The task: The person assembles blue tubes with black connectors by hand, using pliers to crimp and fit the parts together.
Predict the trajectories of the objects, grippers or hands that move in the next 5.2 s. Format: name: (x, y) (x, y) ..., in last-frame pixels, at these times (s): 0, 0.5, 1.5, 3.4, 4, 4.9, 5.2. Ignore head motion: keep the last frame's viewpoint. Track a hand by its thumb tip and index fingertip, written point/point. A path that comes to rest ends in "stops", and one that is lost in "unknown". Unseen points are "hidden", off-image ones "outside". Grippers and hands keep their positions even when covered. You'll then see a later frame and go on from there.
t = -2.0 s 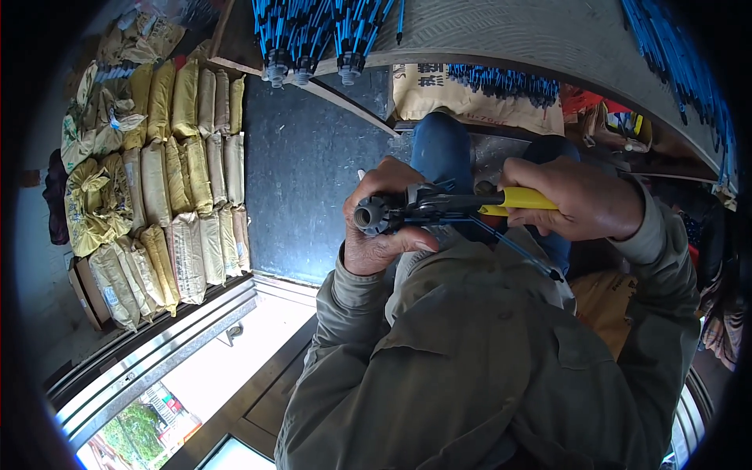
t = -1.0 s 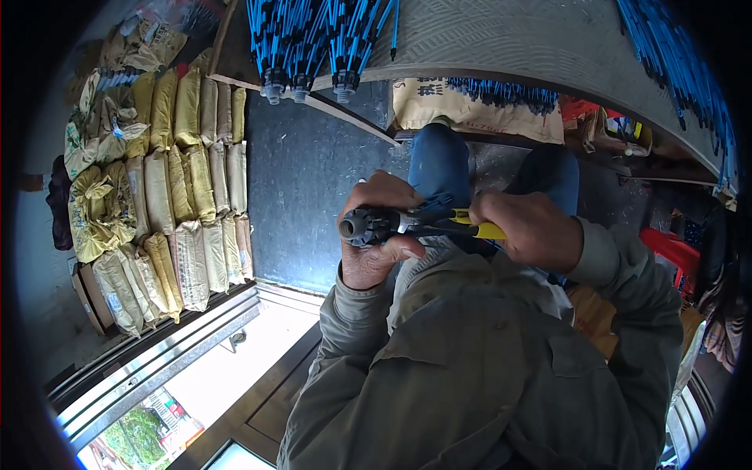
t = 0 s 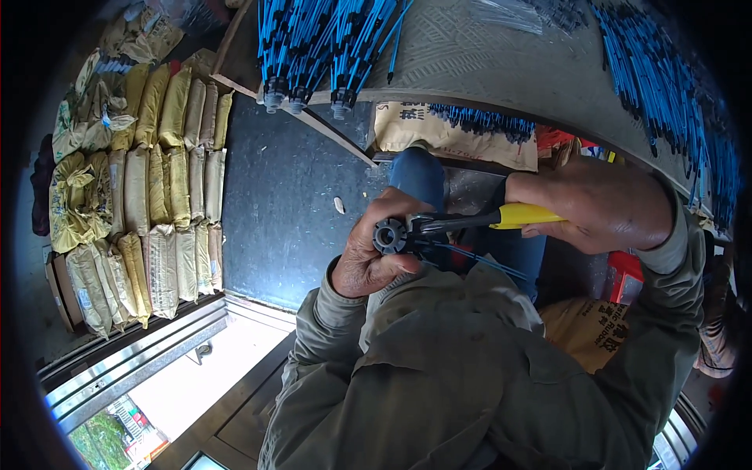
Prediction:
yellow-handled pliers: (488, 219) (452, 219) (552, 84) stops
blue rib assembly with grey hub: (411, 237) (392, 243) (396, 255) (423, 267) (417, 237) (412, 215) (431, 238)
left hand: (412, 277)/(413, 209) (369, 265)/(374, 200) (320, 190)/(349, 178) (409, 275)/(409, 272) (421, 258)/(412, 240) (400, 224)/(414, 212) (421, 253)/(433, 235)
right hand: (531, 242)/(519, 211) (503, 220)/(500, 200) (415, 274)/(384, 206) (434, 279)/(443, 257) (430, 258)/(426, 209) (592, 24)/(597, 27) (529, 108)/(527, 70)

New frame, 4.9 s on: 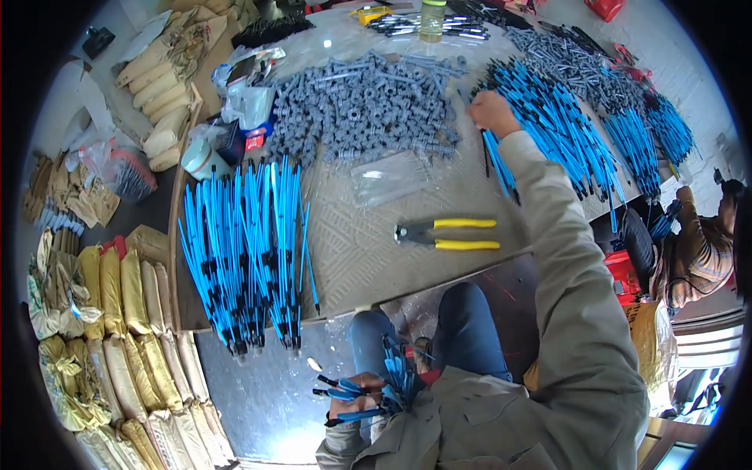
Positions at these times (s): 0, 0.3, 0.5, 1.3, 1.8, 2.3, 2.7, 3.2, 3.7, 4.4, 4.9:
blue rib assembly with grey hub: (378, 388) (399, 402) (411, 415) (418, 433) (418, 431) (416, 433) (412, 433) (421, 441) (419, 446) (418, 450) (424, 450)
grey plastic runner tube: hidden (434, 281) (411, 360) (416, 428) (419, 424) (417, 427) (412, 424) (423, 436) (426, 440) (421, 445) (428, 443)
left hand: (372, 400)/(379, 382) (397, 417)/(401, 397) (411, 429)/(413, 410) (424, 436)/(421, 418) (422, 433)/(405, 421) (418, 438)/(404, 427) (411, 437)/(403, 420) (405, 446)/(396, 407) (399, 439)/(408, 436) (408, 453)/(401, 443) (413, 449)/(408, 443)
right hand: (468, 111)/(475, 110) (434, 290)/(422, 251) (414, 379)/(388, 322) (437, 432)/(409, 401) (422, 421)/(415, 412) (422, 428)/(412, 415) (421, 438)/(408, 409) (434, 444)/(422, 426) (438, 450)/(422, 433) (432, 451)/(419, 437) (439, 450)/(427, 435)

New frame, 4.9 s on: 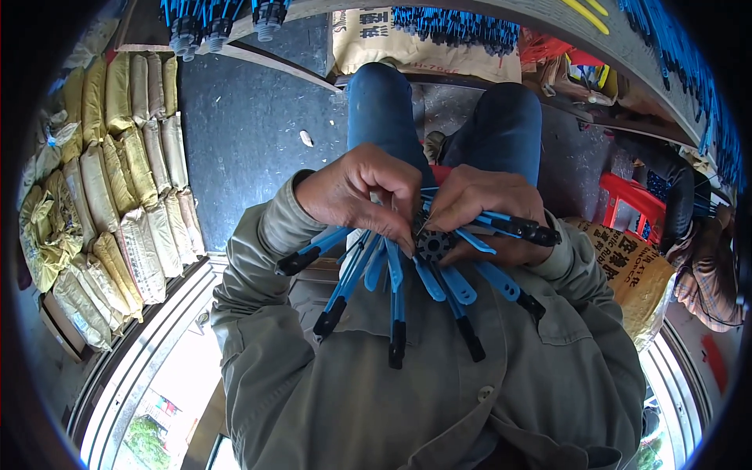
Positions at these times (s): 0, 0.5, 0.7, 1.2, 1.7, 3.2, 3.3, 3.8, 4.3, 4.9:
yellow-handled pliers: (585, 12) (585, 12) (585, 12) (585, 12) (585, 12) (585, 12) outside (507, 147) (485, 172) (498, 214)
blue rib assembly with grey hub: (423, 256) (423, 238) (405, 199) (397, 164) (419, 177) (400, 140) (412, 141) (398, 198) (398, 195) (408, 220)
grey plastic runner tube: (434, 244) (423, 233) (403, 193) (400, 167) (434, 180) (401, 158) (417, 153) (397, 197) (396, 202) (406, 220)
left hand: (406, 249)/(401, 235) (411, 223)/(404, 205) (403, 175)/(399, 165) (402, 193)/(372, 142) (426, 202)/(412, 162) (432, 170)/(415, 146) (443, 168)/(428, 142) (439, 220)/(430, 176) (441, 218)/(419, 176) (447, 262)/(446, 188)
right hand: (446, 265)/(440, 228) (445, 251)/(436, 210) (415, 225)/(419, 181) (401, 198)/(423, 160) (430, 220)/(439, 169) (533, 0)/(551, 2) outside (527, 132)/(535, 108) (491, 152)/(488, 135) (523, 240)/(501, 191)

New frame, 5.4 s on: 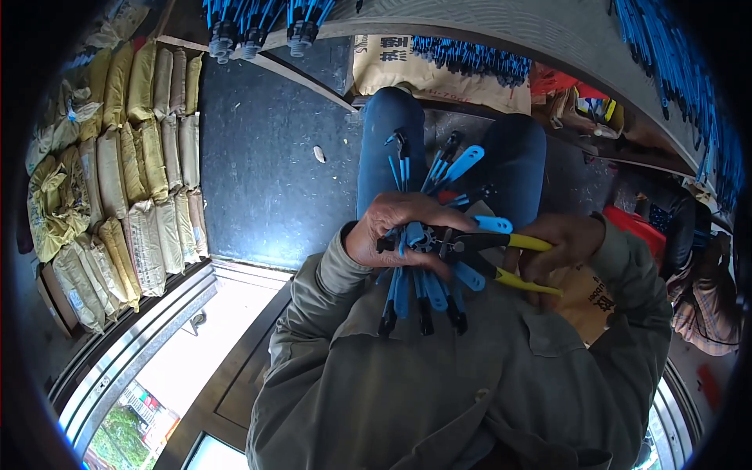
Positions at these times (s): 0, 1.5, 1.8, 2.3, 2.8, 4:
yellow-handled pliers: (493, 253) (489, 199) (511, 218) (490, 207) (592, 44) (603, 34)
blue rib assembly with grey hub: (421, 241) (425, 209) (420, 229) (414, 200) (197, 64) hidden
grey plastic runner tube: (419, 239) (422, 211) (418, 230) (412, 207) hidden hidden
left hand: (443, 285)/(460, 222) (456, 245)/(447, 189) (444, 269)/(448, 215) (444, 246)/(437, 201) (167, 11)/outside (374, 47)/outside
right hand: (537, 293)/(503, 254) (528, 205)/(536, 188) (545, 242)/(551, 213) (518, 238)/(525, 210) (592, 80)/(607, 70) (607, 1)/(612, 6)

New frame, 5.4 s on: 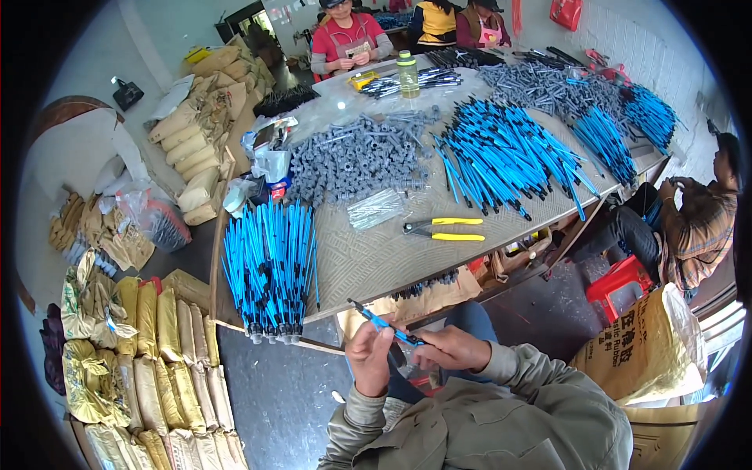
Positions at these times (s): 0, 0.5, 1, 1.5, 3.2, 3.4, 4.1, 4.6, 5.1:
bunch of blue ribs with black connectors: (390, 329) (390, 335) (380, 343) (397, 353) (393, 343) (395, 348) (404, 340) (367, 314) (413, 312)
blue rib with black connectors: hidden hidden hidden hidden hidden hidden (475, 183) (397, 297) (436, 288)
left hand: (386, 329)/(384, 314) (378, 320)/(371, 315) (351, 328)/(353, 325) (365, 339)/(369, 332) (374, 325)/(380, 318) (377, 329)/(384, 322) (398, 323)/(405, 314) (365, 293)/(365, 285) (427, 307)/(413, 293)
right hand: (421, 349)/(412, 345) (401, 344)/(403, 334) (482, 182)/(485, 183) (491, 161)/(493, 162) (465, 174)/(470, 169) (467, 170)/(476, 164) (468, 186)/(478, 186) (426, 325)/(425, 311) (447, 321)/(440, 319)

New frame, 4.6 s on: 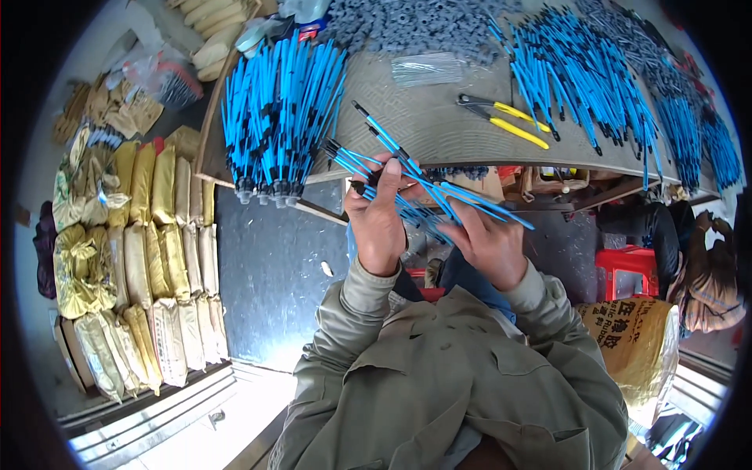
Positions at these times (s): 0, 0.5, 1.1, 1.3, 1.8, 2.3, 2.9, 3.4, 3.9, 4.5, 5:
bunch of blue ribs with black connectors: (388, 194) (446, 207) (402, 212) (404, 230) (435, 226) (418, 202) (421, 204) (441, 233) (437, 252) (405, 225) (423, 191)
blue rib with black connectors: (429, 182) (485, 187) hidden hidden hidden hidden hidden hidden hidden hidden hidden
blue rib with black connectors: hidden hidden hidden (521, 64) (612, 133) (511, 183) (428, 191) hidden hidden hidden hidden
blue rib with black connectors: hidden hidden hidden hidden hidden hidden hidden hidden (548, 89) (598, 128) (446, 185)
left hand: (392, 167)/(393, 156) (468, 207)/(455, 184) (399, 193)/(393, 176) (382, 213)/(388, 197) (432, 197)/(452, 199) (429, 173)/(446, 169) (397, 184)/(404, 174) (436, 220)/(457, 219) (431, 226)/(446, 238) (402, 190)/(419, 184) (421, 177)/(433, 162)
right hand: (454, 227)/(459, 210) (482, 232)/(473, 226) (483, 146)/(477, 141) (514, 73)/(526, 73) (606, 154)/(601, 145) (524, 216)/(517, 217) (517, 136)/(513, 131) (540, 67)/(550, 72) (541, 75)/(545, 81) (600, 163)/(607, 158) (484, 235)/(486, 225)

